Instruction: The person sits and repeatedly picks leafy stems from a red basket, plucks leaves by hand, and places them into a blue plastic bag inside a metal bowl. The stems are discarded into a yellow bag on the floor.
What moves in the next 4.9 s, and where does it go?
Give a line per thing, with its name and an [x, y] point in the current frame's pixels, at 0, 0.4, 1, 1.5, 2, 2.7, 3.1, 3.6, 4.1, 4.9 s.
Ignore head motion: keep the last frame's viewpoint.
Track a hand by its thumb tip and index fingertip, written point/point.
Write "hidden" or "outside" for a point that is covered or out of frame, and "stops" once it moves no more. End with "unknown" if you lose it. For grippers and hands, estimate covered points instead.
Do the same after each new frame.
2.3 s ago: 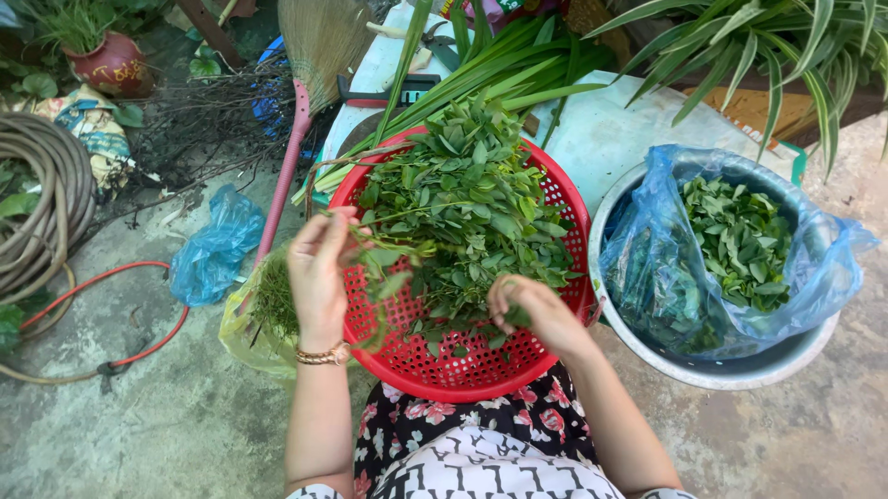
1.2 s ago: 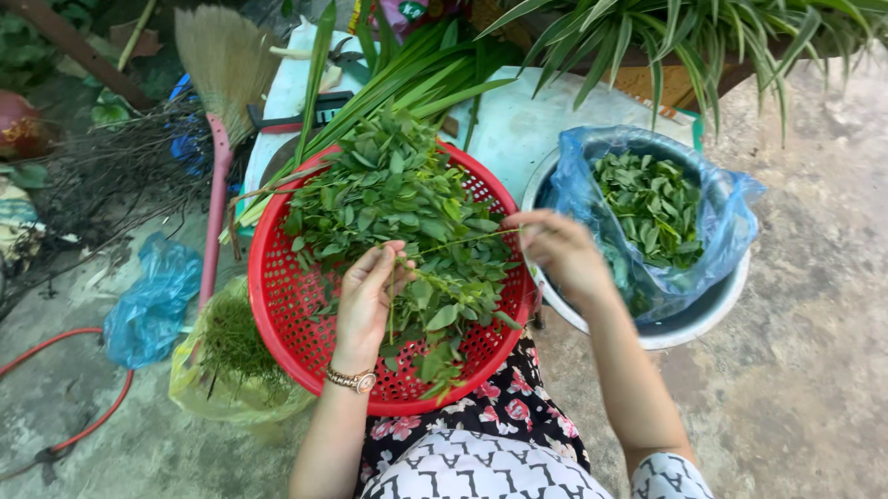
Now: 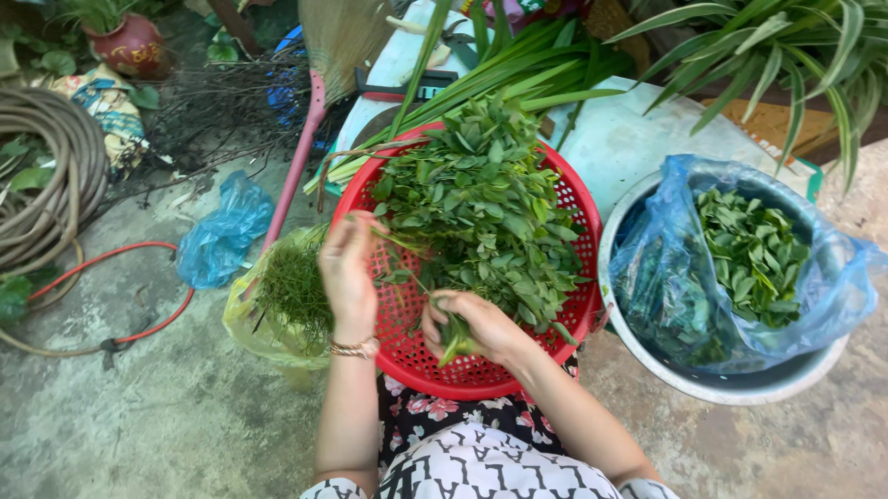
leafy green stem: [402, 256] [274, 288] hidden hidden hidden hidden hidden hidden hidden hidden
leafy green stem: hidden hidden hidden hidden hidden [523, 306] [506, 323] [463, 325] [514, 293] [443, 271]
handful of plucked green leaves: [455, 337] [477, 329] [511, 320] [795, 266] hidden hidden hidden hidden hidden hidden
left hand: [361, 220]/[372, 223] [204, 265]/[201, 253] [275, 263]/[257, 257] [386, 243]/[381, 227] [422, 287]/[424, 272] [509, 293]/[510, 283] [505, 298]/[507, 289] [451, 259]/[453, 257] [458, 269]/[456, 270] [417, 233]/[416, 235]
right hand: [442, 306]/[450, 321] [468, 303]/[471, 322] [509, 291]/[506, 310] [806, 252]/[826, 245] [770, 260]/[803, 236] [530, 298]/[532, 279] [521, 303]/[517, 293] [522, 309]/[520, 322] [572, 249]/[554, 243] [475, 310]/[483, 334]

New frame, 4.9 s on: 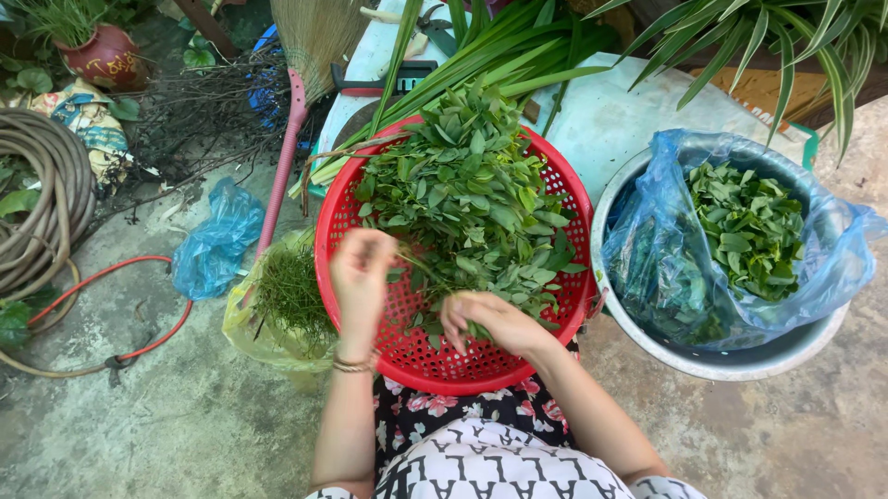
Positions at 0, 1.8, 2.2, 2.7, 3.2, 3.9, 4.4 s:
leafy green stem: hidden hidden [485, 300] [468, 298] [524, 287] [494, 265] [497, 294]
left hand: [390, 234]/[389, 237] [255, 270]/[232, 269] [438, 304]/[437, 296] [462, 296]/[458, 285] [461, 301]/[472, 275] [467, 239]/[468, 231] [475, 259]/[476, 243]
right hand: [455, 307]/[466, 329] [659, 212]/[654, 200] [514, 289]/[509, 277] [472, 302]/[471, 284] [563, 234]/[553, 226] [549, 227]/[532, 231] [506, 264]/[488, 271]

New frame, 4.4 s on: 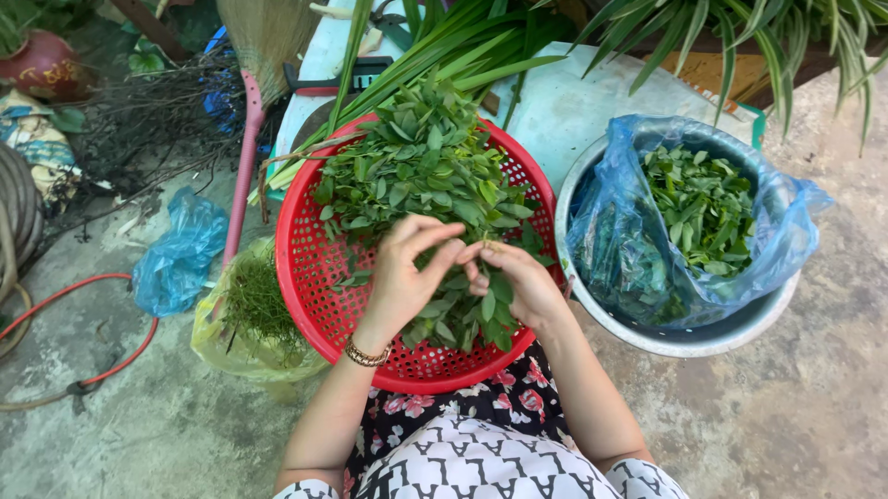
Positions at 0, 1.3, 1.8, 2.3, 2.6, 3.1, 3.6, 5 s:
leafy green stem: hidden hidden [517, 306] [525, 294] [490, 285] [484, 294] [487, 282] [508, 284]
left hand: [454, 251]/[455, 234] [445, 208]/[450, 210] [546, 279]/[534, 273] [532, 277]/[530, 274] [489, 254]/[492, 253] [487, 272]/[492, 264] [477, 247]/[480, 248] [509, 247]/[502, 247]
right hand: [487, 254]/[469, 262] [533, 312]/[536, 335] [646, 311]/[625, 296] [574, 280]/[550, 278] [514, 262]/[495, 266] [496, 266]/[484, 286] [502, 276]/[499, 296] [635, 245]/[625, 239]

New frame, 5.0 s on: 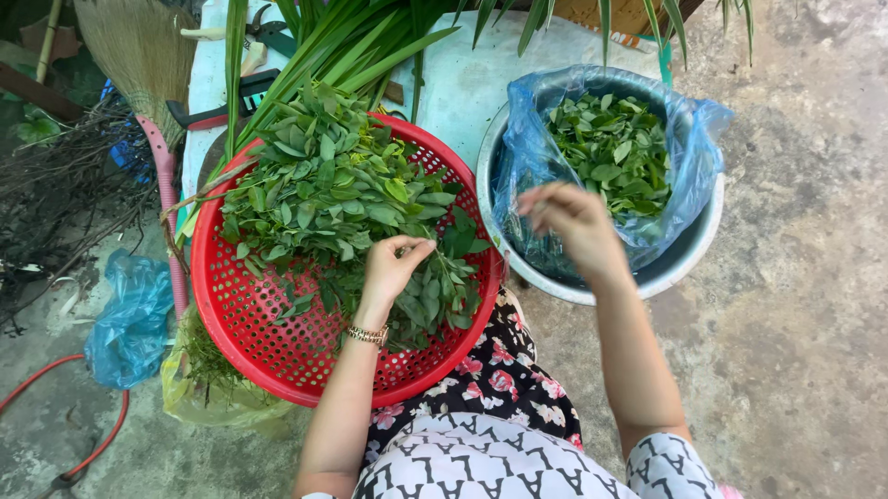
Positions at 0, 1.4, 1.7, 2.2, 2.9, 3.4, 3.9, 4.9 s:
leafy green stem: [441, 280] [415, 303] [422, 325] [422, 326] [431, 339] [417, 337] [338, 298] [304, 300]
left hand: [431, 243]/[427, 244] [394, 262]/[394, 261] [397, 270]/[395, 266] [396, 270]/[393, 268] [405, 285]/[403, 287] [385, 275]/[386, 279] [309, 255]/[322, 253] [275, 246]/[284, 241]
right hand: [543, 213]/[529, 210] [429, 301]/[416, 281] [421, 310]/[409, 276] [412, 291]/[413, 279] [424, 302]/[429, 315] [413, 301]/[425, 317] [464, 263]/[467, 284] [427, 288]/[441, 304]

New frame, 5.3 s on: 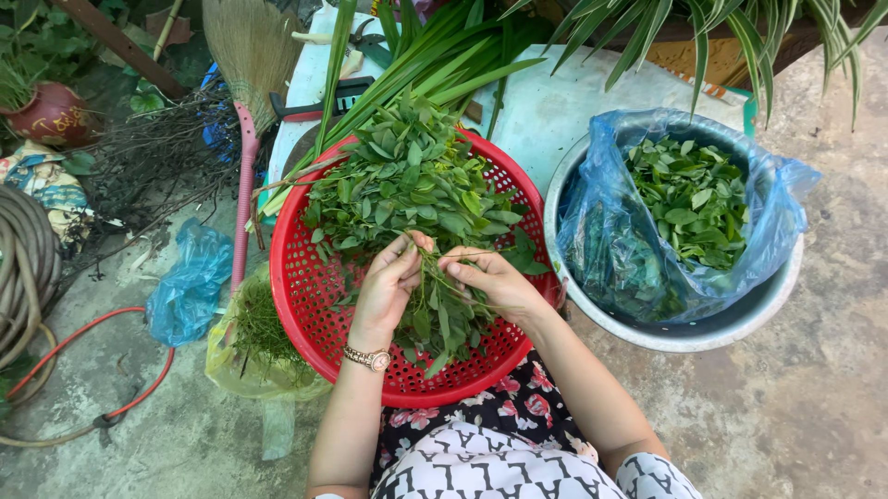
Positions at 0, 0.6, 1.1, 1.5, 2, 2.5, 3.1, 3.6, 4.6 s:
leafy green stem: [437, 284] [418, 271] [383, 260] [420, 268] [433, 292] [430, 306] [421, 319] [411, 323] [243, 307]
left hand: [413, 245]/[421, 244] [382, 231]/[388, 227] [358, 217]/[365, 222] [407, 237]/[415, 242] [434, 261]/[452, 251] [434, 267]/[454, 250] [415, 277]/[432, 255] [397, 279]/[413, 258] [232, 286]/[210, 292]
right hand: [450, 266]/[440, 266] [462, 301]/[461, 317] [713, 197]/[700, 205] [630, 217]/[639, 190] [717, 153]/[717, 140] [722, 141]/[713, 135] [689, 144]/[736, 97] [671, 153]/[688, 121] [424, 282]/[412, 279]

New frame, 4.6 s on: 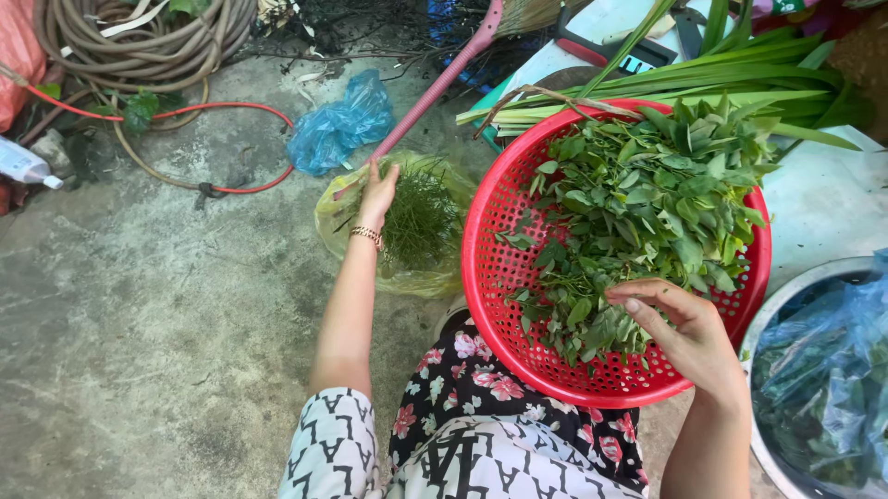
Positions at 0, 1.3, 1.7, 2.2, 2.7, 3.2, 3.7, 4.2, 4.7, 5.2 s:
leafy green stem: hidden [598, 307] [643, 339] [637, 349] [640, 293] [628, 293] [629, 276] [627, 291] [665, 269] [672, 319]
handful of plucked green leaves: hidden hidden hidden hidden [736, 348] [714, 344] [693, 340] [610, 334] [837, 428] outside
left hand: [397, 164]/[371, 154] [612, 285]/[628, 278] [674, 311]/[671, 299] [655, 281]/[647, 278] [642, 239]/[634, 235] [642, 254]/[635, 250] [614, 202]/[610, 198] [627, 231]/[621, 226] [668, 220]/[661, 217] [683, 281]/[678, 276]
right hand: [632, 305]/[618, 293] [601, 308]/[617, 298] [646, 322]/[663, 310] [652, 329]/[663, 329] [759, 357]/[765, 341] [636, 307]/[635, 304] [713, 316]/[696, 333] [632, 293]/[618, 314] outside/[859, 421] outside

